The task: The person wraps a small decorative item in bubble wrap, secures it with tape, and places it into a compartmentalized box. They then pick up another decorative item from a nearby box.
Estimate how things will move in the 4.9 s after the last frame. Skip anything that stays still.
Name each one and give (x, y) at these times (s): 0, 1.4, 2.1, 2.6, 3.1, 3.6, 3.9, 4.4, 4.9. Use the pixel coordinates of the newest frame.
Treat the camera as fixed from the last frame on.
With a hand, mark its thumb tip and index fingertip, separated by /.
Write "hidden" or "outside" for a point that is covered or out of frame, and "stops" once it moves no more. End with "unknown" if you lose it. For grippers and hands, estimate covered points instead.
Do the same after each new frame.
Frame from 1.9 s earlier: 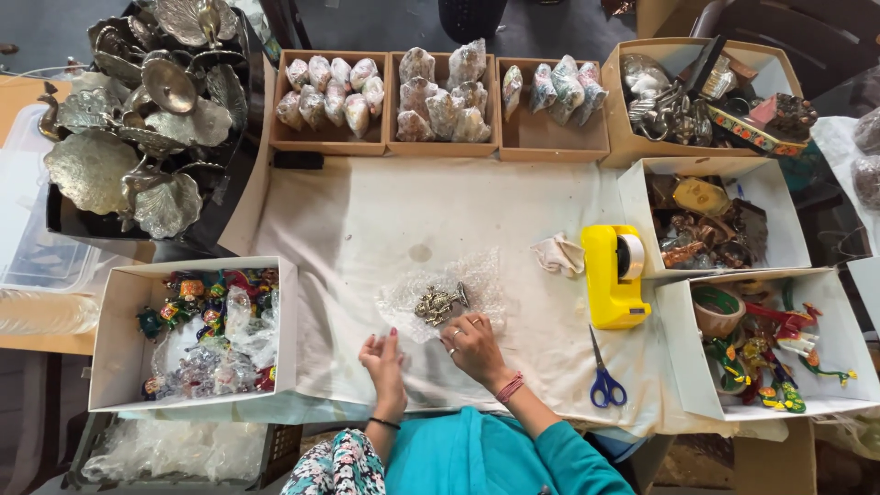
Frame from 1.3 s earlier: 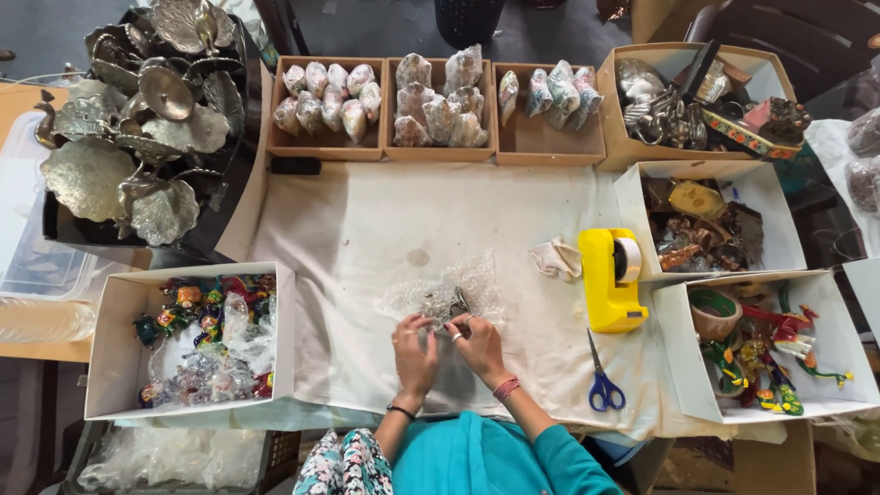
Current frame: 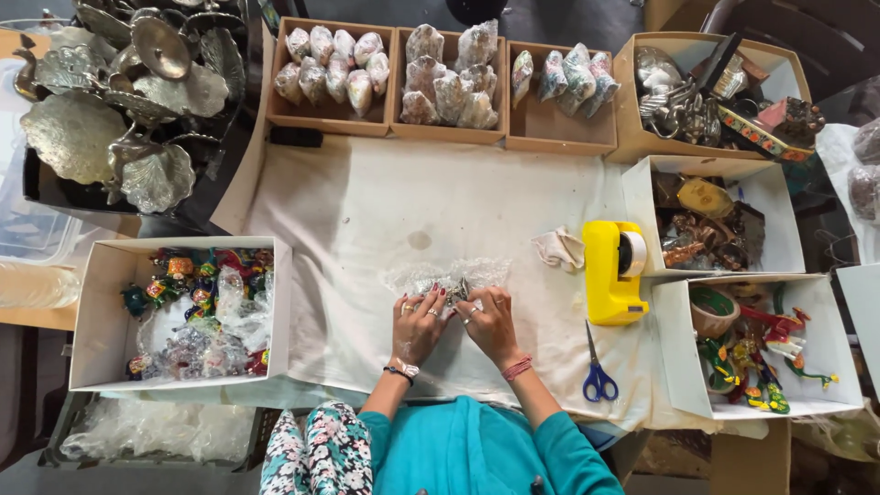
left hand: (445, 317)/(442, 293) (445, 305)/(432, 293) (448, 337)/(449, 308) (450, 338)/(454, 300) (450, 335)/(456, 301) (454, 332)/(456, 298) (449, 335)/(460, 310) (452, 330)/(457, 298) (449, 332)/(453, 300)
right hand: (459, 310)/(460, 306) (444, 302)/(456, 281) (452, 298)/(459, 281) (486, 315)/(501, 288) (471, 288)/(472, 286) (459, 284)/(467, 281) (461, 281)/(470, 283) (469, 300)/(475, 291) (462, 295)/(471, 284)

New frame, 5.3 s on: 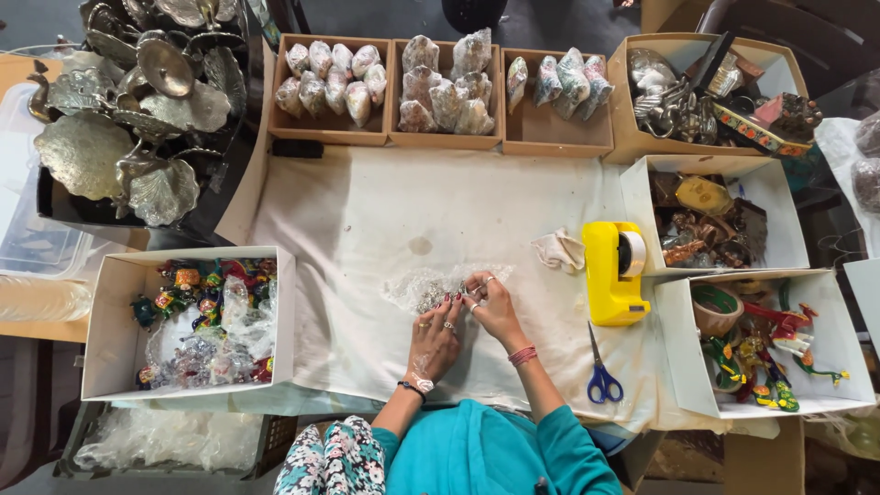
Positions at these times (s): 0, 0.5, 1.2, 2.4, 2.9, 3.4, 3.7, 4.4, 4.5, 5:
right hand: (465, 299)/(469, 284) (465, 304)/(470, 284) (474, 288)/(477, 286) (469, 304)/(456, 293) (470, 298)/(460, 290) (463, 296)/(467, 287) (465, 303)/(458, 293) (458, 300)/(473, 285) (459, 302)/(475, 282) (454, 282)/(458, 283)

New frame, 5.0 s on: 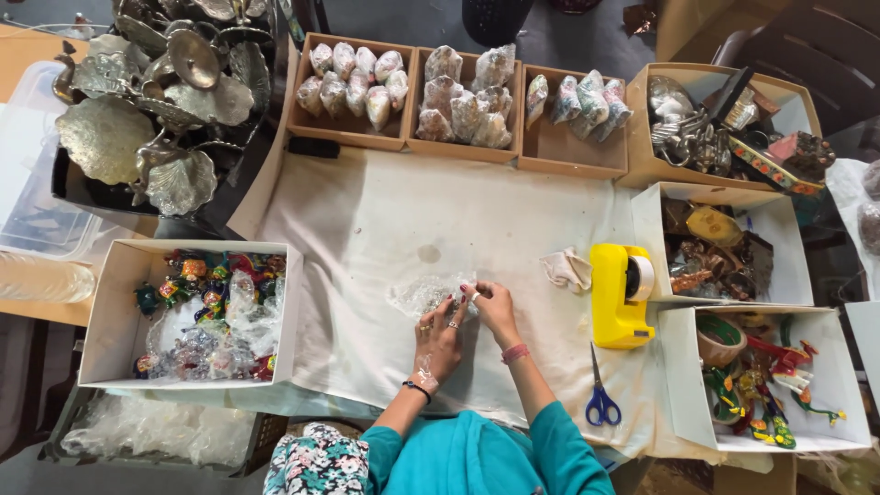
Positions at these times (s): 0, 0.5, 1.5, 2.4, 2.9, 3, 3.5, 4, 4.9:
small silver metal figurine: (440, 300) (439, 299) (451, 307) (460, 289) (457, 290) (457, 290) (462, 287) (469, 291) (471, 293)
clear bubble wrap sheet: (433, 294) (429, 294) (438, 300) (454, 279) (453, 283) (454, 283) (461, 282) (469, 283) (473, 286)
left hand: (451, 340)/(463, 302) (451, 340)/(462, 303) (452, 333)/(437, 299) (457, 301)/(451, 298) (461, 298)/(425, 288) (460, 300)/(416, 289) (468, 300)/(475, 308) stops
right hand: (465, 287)/(468, 289) (465, 294)/(460, 288) (470, 306)/(466, 301) (476, 304)/(479, 300) (489, 317)/(480, 300) (487, 319)/(480, 304) (475, 334)/(476, 315) stops

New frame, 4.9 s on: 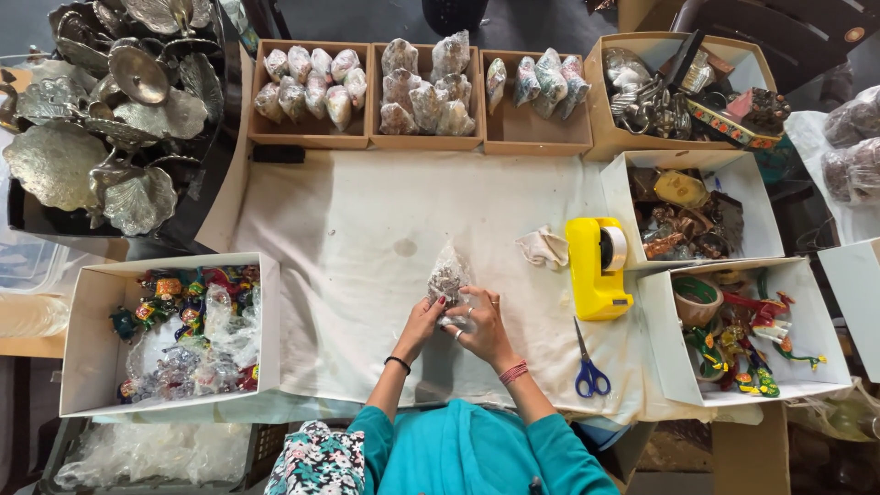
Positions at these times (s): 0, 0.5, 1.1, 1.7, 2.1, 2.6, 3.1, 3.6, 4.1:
small silver metal figurine: (445, 286) (450, 286) (451, 286) (448, 286) (461, 291) (465, 296) (452, 290) stops
clear bubble wrap sheet: (447, 279) (452, 280) (452, 279) (451, 281) (461, 281) (468, 288) (453, 289) stops
left hand: (443, 298)/(451, 302) (443, 301)/(449, 305) (446, 303)/(452, 305) (447, 304)/(444, 312) (453, 328)/(455, 306) (451, 329)/(443, 299) (454, 311)/(449, 320) (450, 312)/(448, 320) (450, 312)/(442, 324)
right hand: (450, 328)/(450, 312) (447, 326)/(447, 319) (449, 327)/(452, 314) (449, 324)/(451, 307) (424, 328)/(405, 321) (414, 346)/(408, 348) (476, 297)/(470, 287) (457, 313)/(458, 308) (458, 313)/(460, 311)

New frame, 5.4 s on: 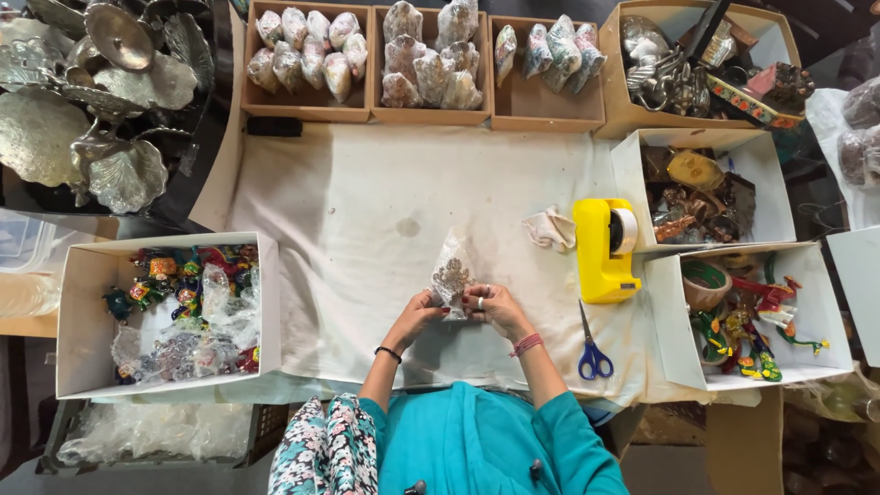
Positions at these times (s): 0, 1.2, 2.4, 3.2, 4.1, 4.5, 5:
clear bubble wrap sheet: (451, 276) (447, 272) (444, 276) (450, 274) (437, 279) stops
left hand: (446, 312)/(451, 302) (444, 309)/(451, 290) (446, 292)/(447, 278) (448, 293)/(447, 275) (429, 271)/(434, 267) (404, 258)/(406, 239) (437, 286)/(432, 270)
right hand: (465, 298)/(466, 297) (455, 284)/(461, 284) (472, 286)/(474, 286) (477, 278)/(476, 274) (447, 305)/(449, 284) (445, 306)/(446, 282) (452, 292)/(454, 275)

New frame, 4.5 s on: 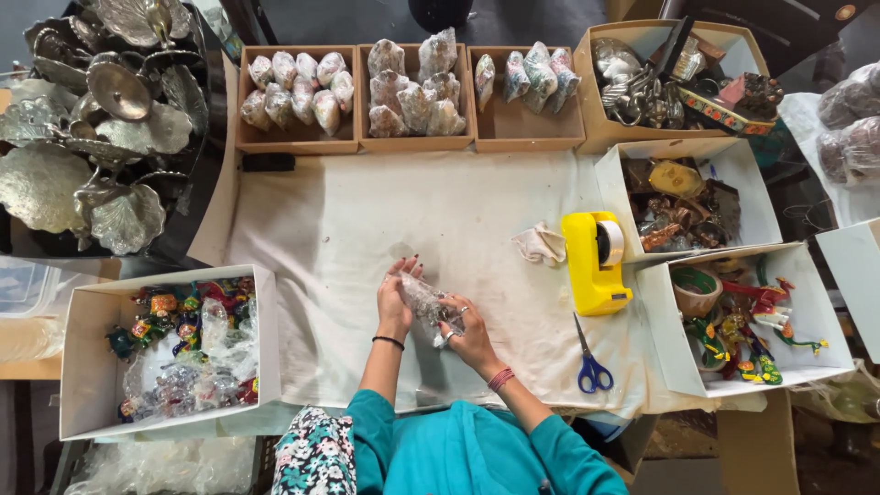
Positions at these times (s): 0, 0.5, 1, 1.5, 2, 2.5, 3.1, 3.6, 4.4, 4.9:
clear bubble wrap sheet: (429, 304) (433, 302) (429, 297) (428, 303) (438, 319) (446, 321) (444, 320) (435, 318) (437, 317) (446, 315)
left hand: (401, 279)/(403, 260) (435, 305)/(429, 289) (441, 303)/(435, 289) (439, 297)/(437, 295) (435, 301)/(444, 293) (430, 308)/(449, 300) (448, 311)/(444, 295) (431, 311)/(436, 304) (432, 310)/(438, 303) (444, 312)/(441, 301)
right hand: (443, 324)/(442, 300) (449, 310)/(451, 293) (447, 316)/(444, 310) (436, 358)/(438, 316) (451, 349)/(438, 327) (453, 340)/(463, 308) (448, 343)/(462, 304) (461, 319)/(474, 291) (462, 322)/(461, 320) (469, 312)/(468, 313)

